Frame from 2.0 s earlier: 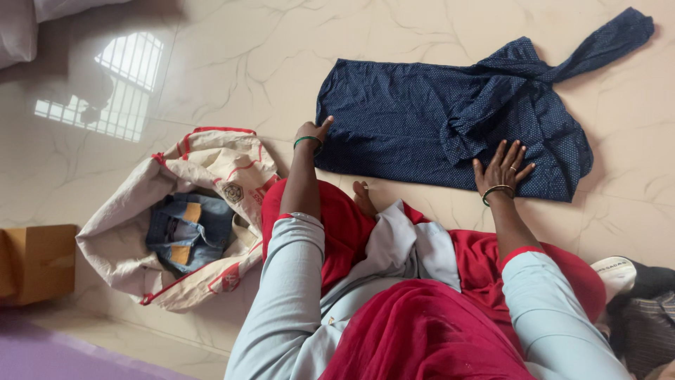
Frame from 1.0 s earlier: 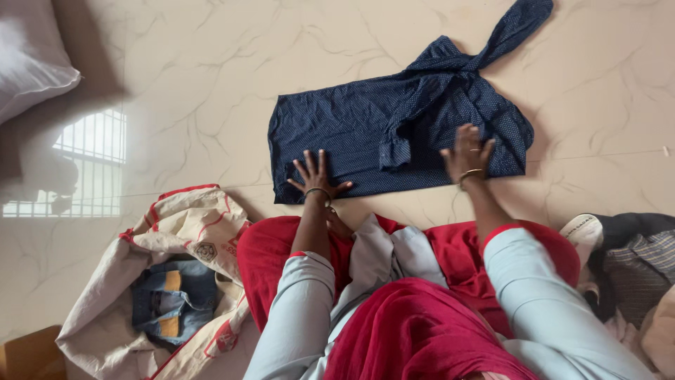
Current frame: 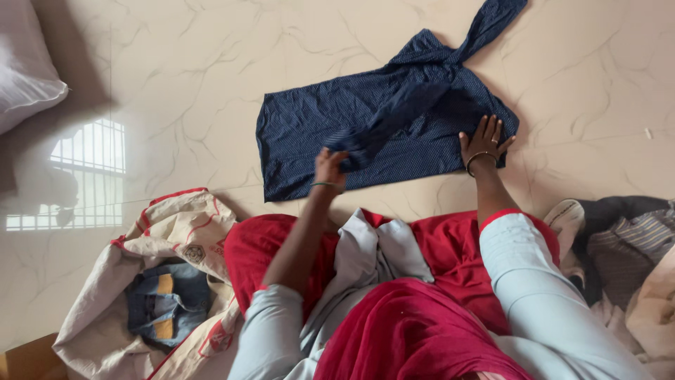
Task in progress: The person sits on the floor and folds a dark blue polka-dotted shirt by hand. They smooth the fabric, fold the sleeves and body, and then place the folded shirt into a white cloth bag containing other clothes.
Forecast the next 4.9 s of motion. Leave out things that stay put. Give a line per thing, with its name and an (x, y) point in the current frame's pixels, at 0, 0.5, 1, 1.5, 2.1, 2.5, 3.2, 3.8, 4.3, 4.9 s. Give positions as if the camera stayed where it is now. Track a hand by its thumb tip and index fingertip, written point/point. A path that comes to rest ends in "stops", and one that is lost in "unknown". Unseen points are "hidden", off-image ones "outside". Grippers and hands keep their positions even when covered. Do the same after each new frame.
left hand: (346, 155)/(339, 146) (311, 172)/(305, 162) (286, 180)/(286, 168) (282, 184)/(277, 172) (286, 179)/(276, 169) (282, 182)/(276, 166) (344, 190)/(337, 160) (343, 189)/(334, 160) (341, 197)/(331, 168) (350, 179)/(345, 142)
right hand: (462, 131)/(488, 114) (450, 122)/(461, 123) (474, 137)/(472, 146) (475, 142)/(480, 146) (491, 148)/(484, 157) (430, 143)/(447, 129) (359, 176)/(362, 153) (492, 139)/(520, 125) (411, 159)/(425, 135) (412, 155)/(428, 133)

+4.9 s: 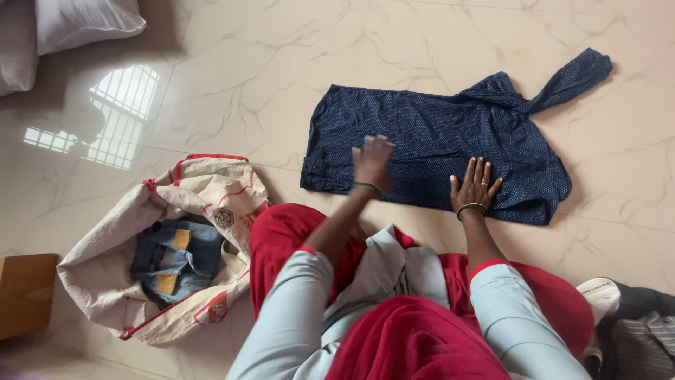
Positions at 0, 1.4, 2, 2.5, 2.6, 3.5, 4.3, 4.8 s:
left hand: (384, 181)/(389, 144) (372, 168)/(362, 144) (368, 170)/(355, 143) (371, 182)/(348, 149) (371, 182)/(349, 149) (352, 197)/(349, 152) (384, 141)/(380, 119) (358, 123)/(329, 111)
right hand: (452, 174)/(474, 156) (426, 179)/(441, 157) (482, 170)/(511, 153) (479, 182)/(506, 168) (494, 183)/(524, 173) (464, 193)/(484, 168) (406, 153)/(412, 134) (498, 146)/(522, 130)

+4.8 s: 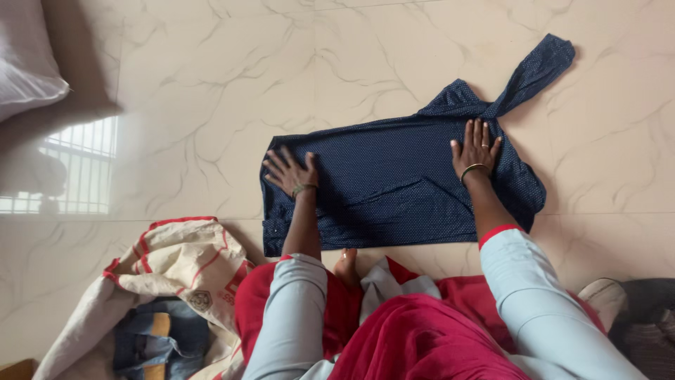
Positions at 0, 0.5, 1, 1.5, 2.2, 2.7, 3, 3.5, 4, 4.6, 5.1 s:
dark blue polka-dotted shirt: (403, 179) (403, 179) (403, 179) (403, 179) (403, 179) (403, 179) (378, 197) (378, 192) (370, 185) (385, 184) (395, 170)
left hand: (313, 151)/(283, 145) (404, 147)/(395, 122) (284, 143)/(271, 126) (361, 161)/(352, 139) (354, 161)/(344, 140) (261, 169)/(237, 158) (274, 171)/(261, 172) (258, 163)/(253, 171) (249, 166)/(231, 160) (273, 157)/(266, 125) (271, 177)/(272, 166)
right hand: (454, 139)/(473, 118) (448, 141)/(460, 121) (448, 140)/(460, 119) (366, 171)/(369, 142) (443, 159)/(460, 135) (449, 158)/(470, 134) (451, 160)/(473, 136) (473, 152)/(486, 147) (475, 138)/(491, 139) (499, 139)/(505, 124) (481, 212)/(491, 197)

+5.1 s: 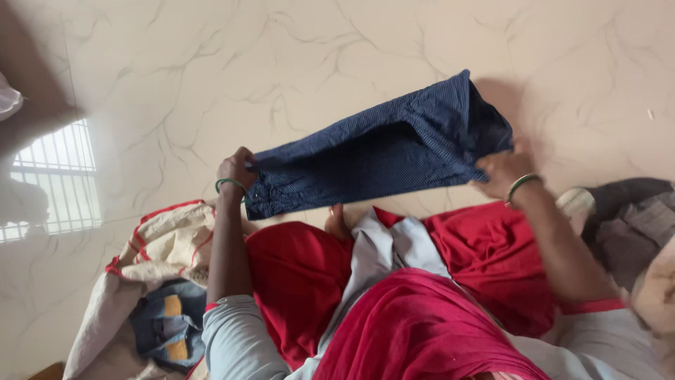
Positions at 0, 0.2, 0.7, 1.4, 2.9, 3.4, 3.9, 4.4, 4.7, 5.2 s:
dark blue polka-dotted shirt: (385, 150) (383, 148) (384, 161) (384, 171) (376, 165) (385, 170) (379, 168) (387, 173) stops
left hand: (255, 171)/(254, 160) (264, 170)/(272, 162) (256, 169)/(259, 160) (311, 191)/(285, 160) (281, 179)/(259, 168) (311, 193)/(289, 163) (281, 152)/(277, 149) (297, 173)/(289, 164) (273, 161)/(270, 158) (264, 194)/(258, 179)
right hand: (474, 183)/(482, 167) (451, 210)/(455, 186) (467, 219)/(458, 197) (412, 268)/(392, 240) (464, 136)/(465, 135) (441, 113)/(444, 105) (403, 179)/(403, 180) (464, 122)/(475, 113) (475, 131)/(476, 130) (396, 186)/(401, 180)

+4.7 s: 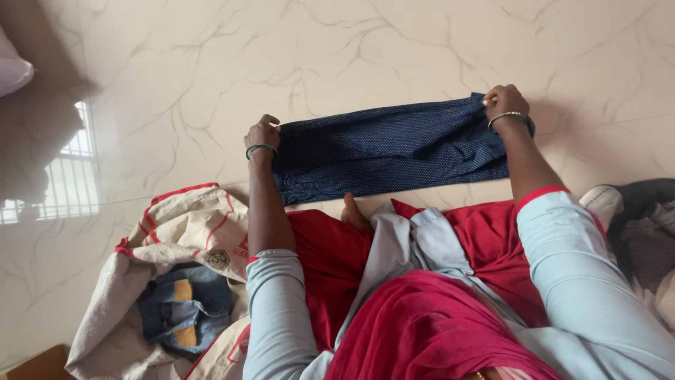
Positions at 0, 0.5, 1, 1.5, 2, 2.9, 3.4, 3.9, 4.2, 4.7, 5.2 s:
left hand: (280, 127)/(277, 124) (269, 162)/(263, 147) (244, 135)/(241, 144) (251, 149)/(243, 152) (255, 149)/(246, 159) (240, 160)/(236, 169) (237, 150)/(220, 153) (323, 185)/(306, 177) (325, 180)/(308, 175) (330, 182)/(312, 175) (327, 171)/(312, 162)
right hand: (487, 105)/(487, 103) (404, 156)/(409, 151) (412, 158)/(414, 155) (413, 159)/(410, 158) (403, 167)/(409, 155) stops

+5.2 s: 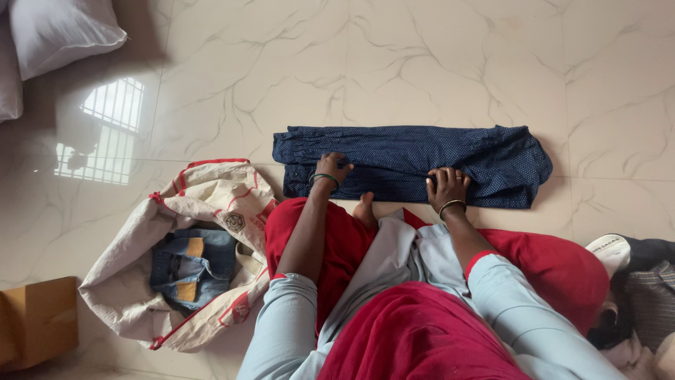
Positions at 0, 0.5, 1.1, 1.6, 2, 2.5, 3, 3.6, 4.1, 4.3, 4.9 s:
dark blue polka-dotted shirt: (412, 164) (412, 164) (412, 164) (412, 164) (412, 164) (412, 164) (412, 164) (412, 164) (412, 164) (412, 164) (414, 149)
left hand: (352, 168)/(340, 156) (354, 175)/(344, 163) (355, 176)/(345, 163) (355, 176)/(345, 164) (355, 177)/(345, 164) (354, 181)/(343, 165) (354, 175)/(341, 154) (380, 190)/(376, 148) (383, 202)/(384, 149) (384, 203)/(385, 148) (390, 186)/(385, 138)
right hand: (429, 180)/(432, 174) (427, 179)/(431, 173) (427, 179)/(431, 172) (427, 179)/(431, 172) (427, 179)/(430, 172) (427, 180)/(431, 173) (428, 179)/(431, 174) (432, 174)/(435, 177) (398, 147)/(411, 126) (460, 133)/(483, 116) (559, 145)/(562, 136)

